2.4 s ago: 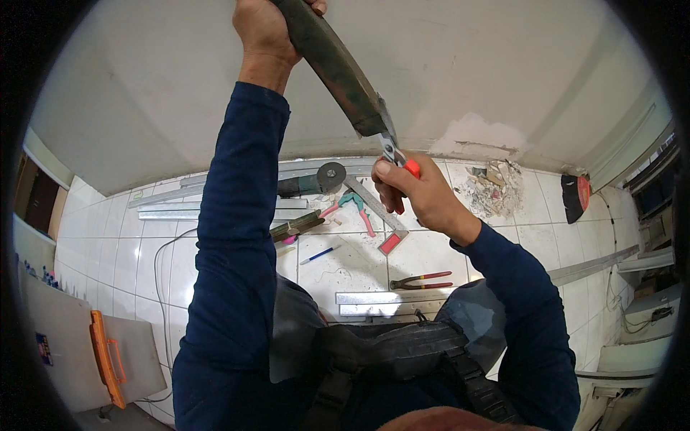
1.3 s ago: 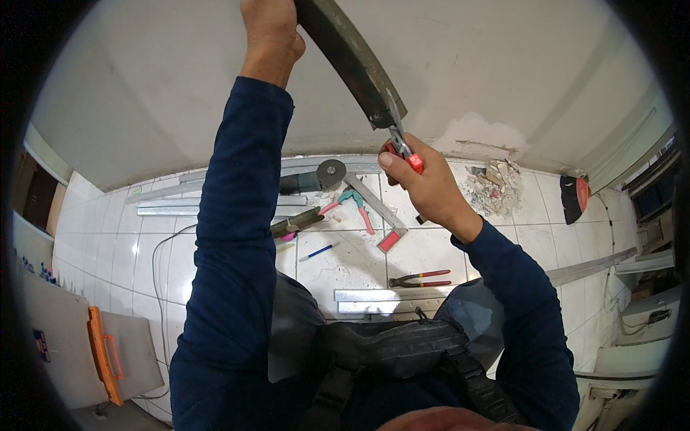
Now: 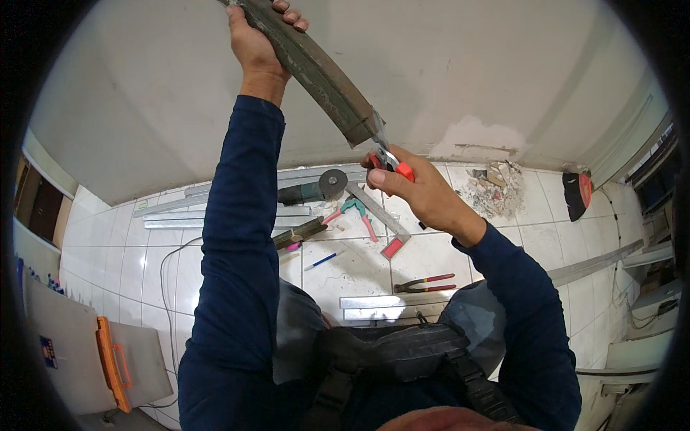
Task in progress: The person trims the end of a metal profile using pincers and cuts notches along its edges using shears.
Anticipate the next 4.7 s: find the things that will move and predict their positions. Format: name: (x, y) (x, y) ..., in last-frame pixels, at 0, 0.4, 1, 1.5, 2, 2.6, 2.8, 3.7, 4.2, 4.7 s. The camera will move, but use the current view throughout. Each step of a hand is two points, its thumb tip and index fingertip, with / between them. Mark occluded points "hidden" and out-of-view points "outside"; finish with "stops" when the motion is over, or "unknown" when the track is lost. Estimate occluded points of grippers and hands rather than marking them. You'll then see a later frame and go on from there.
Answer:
long dark green metal profile: (289, 45) (300, 51) (297, 47) (311, 49) (305, 47) (292, 43) (293, 47) (312, 23) (300, 54) (304, 59)
red-handled metal shears: (384, 152) (387, 153) (384, 155) (384, 157) (381, 155) (434, 124) (432, 133) (418, 134) (390, 159) (382, 163)
left hand: (230, 5)/outside outside outside outside outside (263, 50)/(290, 28) (256, 53)/(287, 33) outside outside/(273, 7) outside/(283, 6)
right hand: (370, 175)/(369, 169) (374, 171)/(373, 172) (372, 170)/(385, 194) (372, 172)/(384, 196) (370, 177)/(375, 190) (419, 141)/(414, 142) (419, 145)/(419, 153) (402, 152)/(404, 161) (380, 181)/(377, 179) (369, 180)/(370, 181)

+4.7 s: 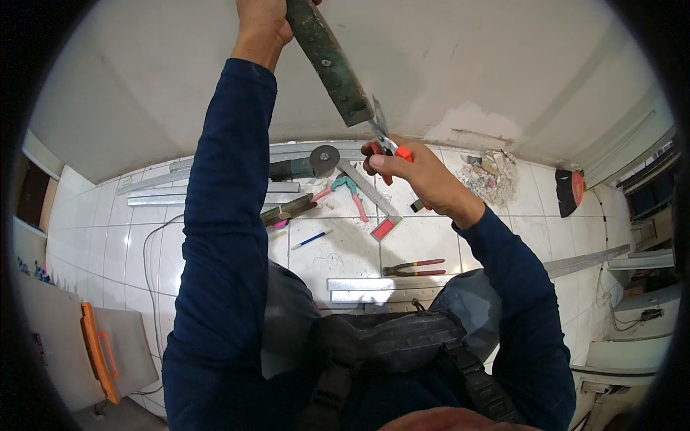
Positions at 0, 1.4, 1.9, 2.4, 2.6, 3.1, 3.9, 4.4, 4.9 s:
long dark green metal profile: (308, 26) (309, 24) (309, 22) (309, 20) (315, 21) (276, 13) (304, 25) (300, 21) (301, 20)
right hand: (371, 158)/(369, 159) (375, 149)/(379, 172) (373, 151)/(379, 175) (372, 154)/(375, 173) (370, 156)/(359, 159) (376, 155)/(366, 156) (376, 151)/(372, 162) (372, 155)/(374, 171) (374, 160)/(377, 174)

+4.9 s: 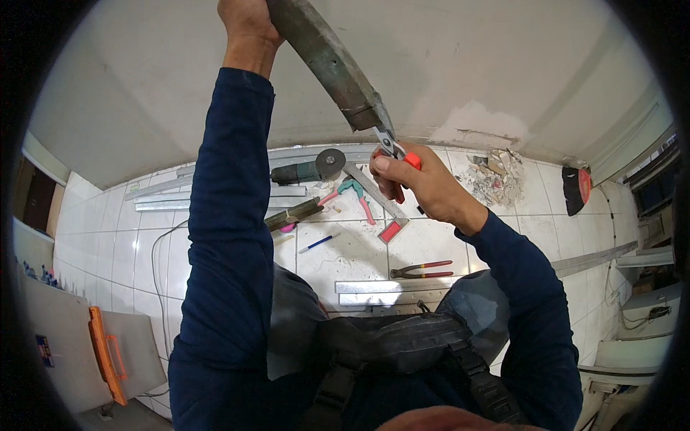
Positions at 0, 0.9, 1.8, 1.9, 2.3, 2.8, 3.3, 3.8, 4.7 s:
long dark green metal profile: (299, 26) (308, 25) (308, 29) (308, 30) (308, 27) (302, 24) (301, 21) (299, 11) (296, 20)
right hand: (377, 163)/(381, 177) (374, 155)/(389, 176) (379, 159)/(372, 162) (379, 159)/(372, 162) (377, 159)/(369, 162) (373, 158)/(384, 178) (373, 155)/(386, 176) (380, 152)/(392, 147) (384, 156)/(375, 155)

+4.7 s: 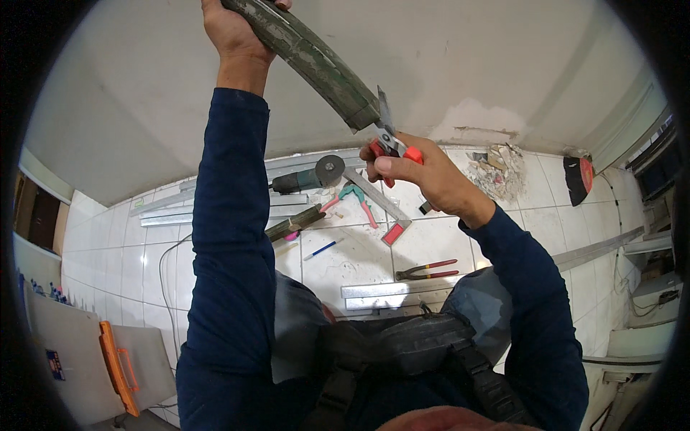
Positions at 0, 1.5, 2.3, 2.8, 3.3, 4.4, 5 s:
long dark green metal profile: (281, 32) (286, 39) (299, 50) (254, 26) (267, 40) stops
red-handled metal shears: (387, 139) (376, 147) (376, 139) (401, 145) (402, 123) (406, 122) (412, 107)
left hand: outside outside outside outside/(257, 2) outside (238, 3)/(252, 11) (231, 7)/(260, 11)
right hand: (374, 161)/(368, 160) (362, 164)/(379, 189) (365, 164)/(371, 163) (391, 158)/(402, 140) (410, 132)/(417, 98) (401, 138)/(415, 114) (420, 125)/(432, 88)

